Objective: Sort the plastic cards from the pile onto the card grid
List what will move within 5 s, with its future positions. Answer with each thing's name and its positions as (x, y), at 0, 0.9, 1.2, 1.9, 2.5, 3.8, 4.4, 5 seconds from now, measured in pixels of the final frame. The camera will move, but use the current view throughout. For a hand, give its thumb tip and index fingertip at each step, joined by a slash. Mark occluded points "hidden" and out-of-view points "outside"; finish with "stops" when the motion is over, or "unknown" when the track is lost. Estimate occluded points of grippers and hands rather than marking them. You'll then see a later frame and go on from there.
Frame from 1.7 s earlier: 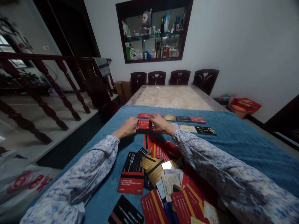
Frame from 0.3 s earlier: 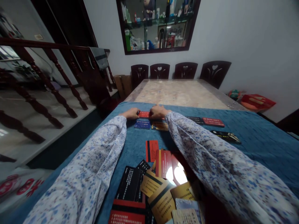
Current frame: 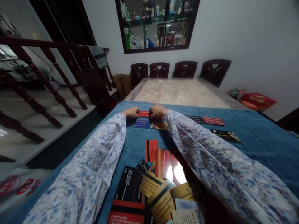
red plastic card with black stripe: (151, 149) (151, 149) (151, 149) (151, 149) (148, 148) (144, 148) (143, 147) (143, 143)
left hand: (137, 117)/(139, 116) (137, 117)/(138, 112) (135, 118)/(136, 115) (140, 138)/(141, 139) (141, 146)/(144, 145) (137, 148)/(142, 145) (133, 142)/(139, 141) (133, 138)/(136, 138)
right hand: (151, 118)/(151, 116) (150, 116)/(149, 111) (153, 116)/(150, 114) (153, 136)/(151, 135) (152, 143)/(152, 141) (147, 156)/(150, 147) (151, 144)/(150, 146) (154, 140)/(147, 135)

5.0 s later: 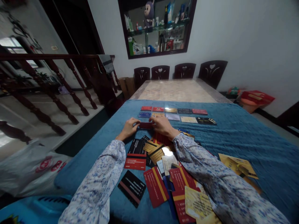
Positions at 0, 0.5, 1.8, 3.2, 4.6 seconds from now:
red plastic card with black stripe: (146, 126) (145, 125) (145, 124) (146, 115) (146, 108)
left hand: (139, 124)/(141, 124) (139, 126)/(141, 122) (140, 129)/(142, 119) (140, 119)/(143, 114) unknown
right hand: (153, 124)/(149, 121) (153, 125)/(149, 122) (152, 125)/(151, 121) (152, 119)/(152, 114) (150, 111)/(151, 109)

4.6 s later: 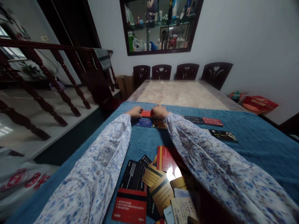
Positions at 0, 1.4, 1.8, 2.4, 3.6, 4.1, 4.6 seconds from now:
red plastic card with gold stripe: (166, 159) (166, 159) (166, 159) (166, 159) (165, 156) (159, 155) (153, 147)
right hand: (151, 117)/(152, 114) (150, 118)/(151, 115) (151, 118)/(151, 114) (154, 117)/(154, 114) (167, 144)/(164, 141) (163, 151)/(162, 146) (155, 157)/(158, 144)

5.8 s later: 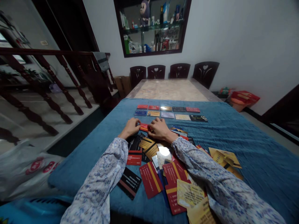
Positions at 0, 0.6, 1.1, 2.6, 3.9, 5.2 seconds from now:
red plastic card with gold stripe: (144, 128) (144, 128) (145, 125) (145, 123) (145, 121) (142, 110)
left hand: (139, 126)/(141, 125) (138, 126)/(142, 126) (137, 125)/(141, 123) (139, 127)/(143, 120) (139, 125)/(142, 117) (136, 114)/(140, 109)
right hand: (148, 132)/(150, 130) (148, 128)/(149, 128) (152, 124)/(151, 126) (152, 125)/(149, 119) (152, 123)/(150, 117) (147, 113)/(147, 110)

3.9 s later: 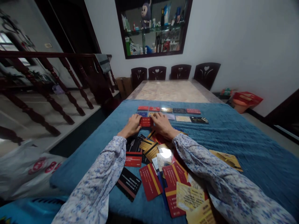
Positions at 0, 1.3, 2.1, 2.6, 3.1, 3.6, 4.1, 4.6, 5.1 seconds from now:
red plastic card with gold stripe: (146, 122) (143, 111) (143, 108) stops
left hand: (139, 126)/(143, 119) (137, 115)/(141, 111) (137, 111)/(140, 109) (138, 111)/(141, 110) (138, 111)/(141, 110) (138, 111)/(140, 111) (137, 112)/(140, 109) (137, 114)/(141, 110) (136, 121)/(139, 118)
right hand: (152, 125)/(150, 119) (147, 114)/(147, 112) (147, 111)/(147, 109) (147, 110)/(148, 109) (147, 111)/(147, 109) (146, 111)/(146, 109) (147, 111)/(147, 108) (148, 110)/(148, 111) (148, 117)/(148, 118)

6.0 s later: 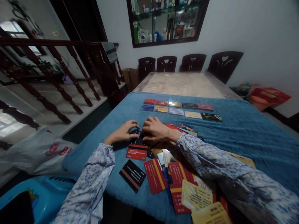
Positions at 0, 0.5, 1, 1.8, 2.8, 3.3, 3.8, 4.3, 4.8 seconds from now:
pile of assorted plastic cards: (167, 159) (167, 159) (169, 160) (169, 161) (170, 160) (170, 156) (170, 153) (168, 152) (170, 149)
left hand: (138, 136)/(140, 130) (137, 142)/(140, 133) outside outside (170, 178)/(183, 170) (179, 204)/(192, 197) (173, 169)/(179, 162) (153, 142)/(162, 138) (172, 196)/(190, 173)
right hand: (142, 139)/(143, 133) (141, 147)/(141, 137) (146, 140)/(146, 132) (157, 136)/(152, 130) (184, 177)/(172, 146) (192, 206)/(176, 164) (174, 163)/(168, 143) (160, 142)/(156, 129) (192, 204)/(175, 167)

